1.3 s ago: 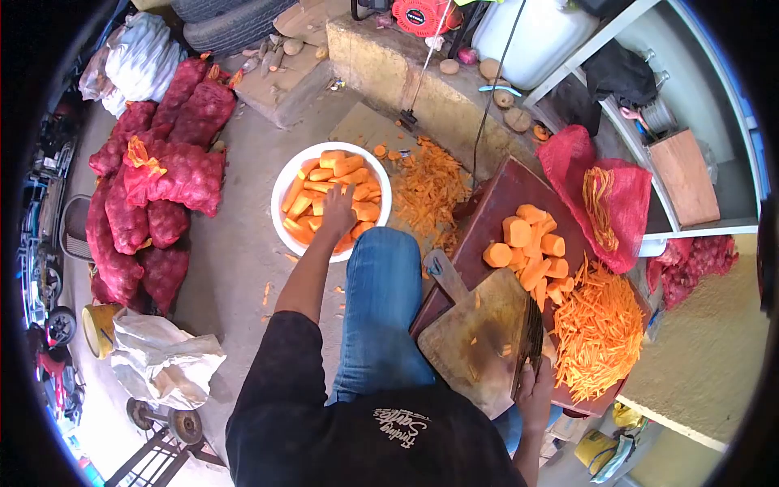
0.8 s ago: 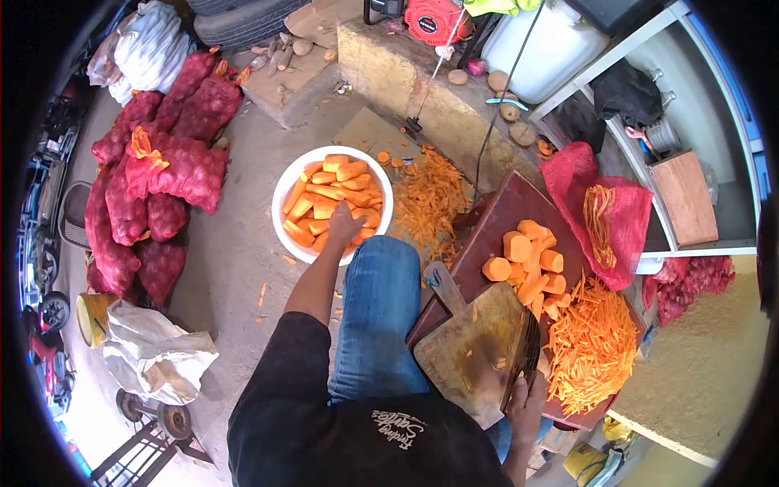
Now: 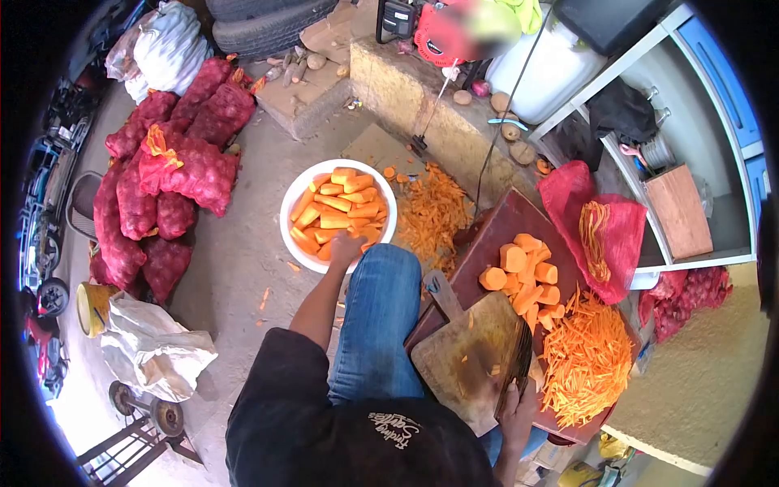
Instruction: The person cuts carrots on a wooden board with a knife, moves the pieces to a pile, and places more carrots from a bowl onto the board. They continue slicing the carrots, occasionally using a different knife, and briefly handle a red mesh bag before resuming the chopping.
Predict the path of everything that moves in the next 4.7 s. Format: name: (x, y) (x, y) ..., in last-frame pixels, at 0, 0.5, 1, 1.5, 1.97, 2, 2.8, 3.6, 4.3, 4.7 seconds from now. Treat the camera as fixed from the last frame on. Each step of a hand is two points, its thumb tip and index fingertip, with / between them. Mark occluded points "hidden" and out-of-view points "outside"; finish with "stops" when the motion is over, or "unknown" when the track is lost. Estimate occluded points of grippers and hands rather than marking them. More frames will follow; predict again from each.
kitchen knife with dark handle: (520, 362) (523, 363) (517, 406) (497, 416) (497, 404) (498, 404) (502, 419) (540, 395) (523, 407) (523, 412)
thick peeled carrot piece: (364, 235) (383, 228) (489, 377) (487, 378) (503, 388) (505, 390) hidden (497, 380) (468, 278) (475, 281)
cut carrot chunk: hidden hidden hidden hidden hidden hidden hidden (484, 392) (485, 313) (483, 260)
left hand: (366, 241)/(350, 240) (376, 246)/(368, 228) (480, 396)/(488, 373) (476, 397)/(487, 376) (499, 389)/(510, 377) (504, 390)/(515, 379) (511, 408)/(525, 400) (490, 402)/(510, 373) (468, 296)/(482, 272) (495, 281)/(493, 256)
right hand: (513, 387)/(516, 379) (517, 387)/(519, 377) (505, 431)/(511, 420) (484, 443)/(499, 428) (481, 435)/(499, 422) (481, 435)/(498, 422) (487, 429)/(500, 420) (519, 421)/(529, 413) (503, 434)/(514, 426) (503, 437)/(515, 428)

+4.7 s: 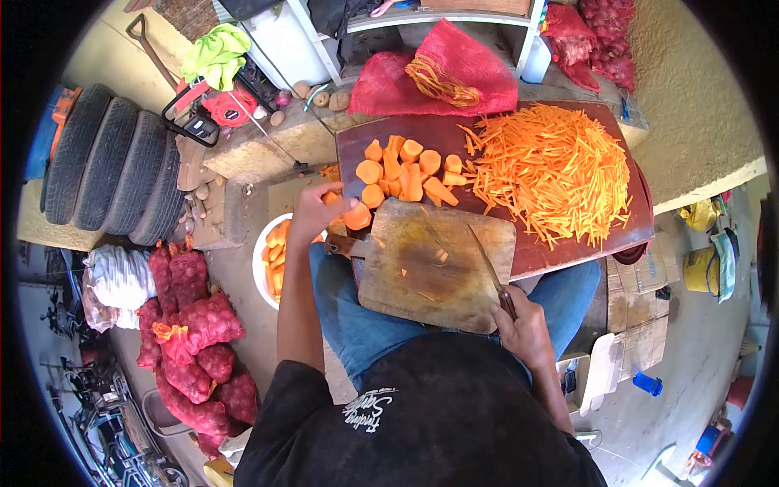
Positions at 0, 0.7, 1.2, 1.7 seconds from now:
kitchen knife with dark handle: (491, 270) (474, 273) (449, 281) (454, 283)
cut carrot chunk: (332, 201) (350, 186) stops
left hand: (354, 203)/(345, 189) (314, 195)/(309, 189) (306, 275)/(303, 277) (303, 267)/(292, 258)
right hand: (494, 309)/(500, 291) (481, 307)/(484, 289) (464, 306)/(467, 294) (468, 312)/(472, 298)

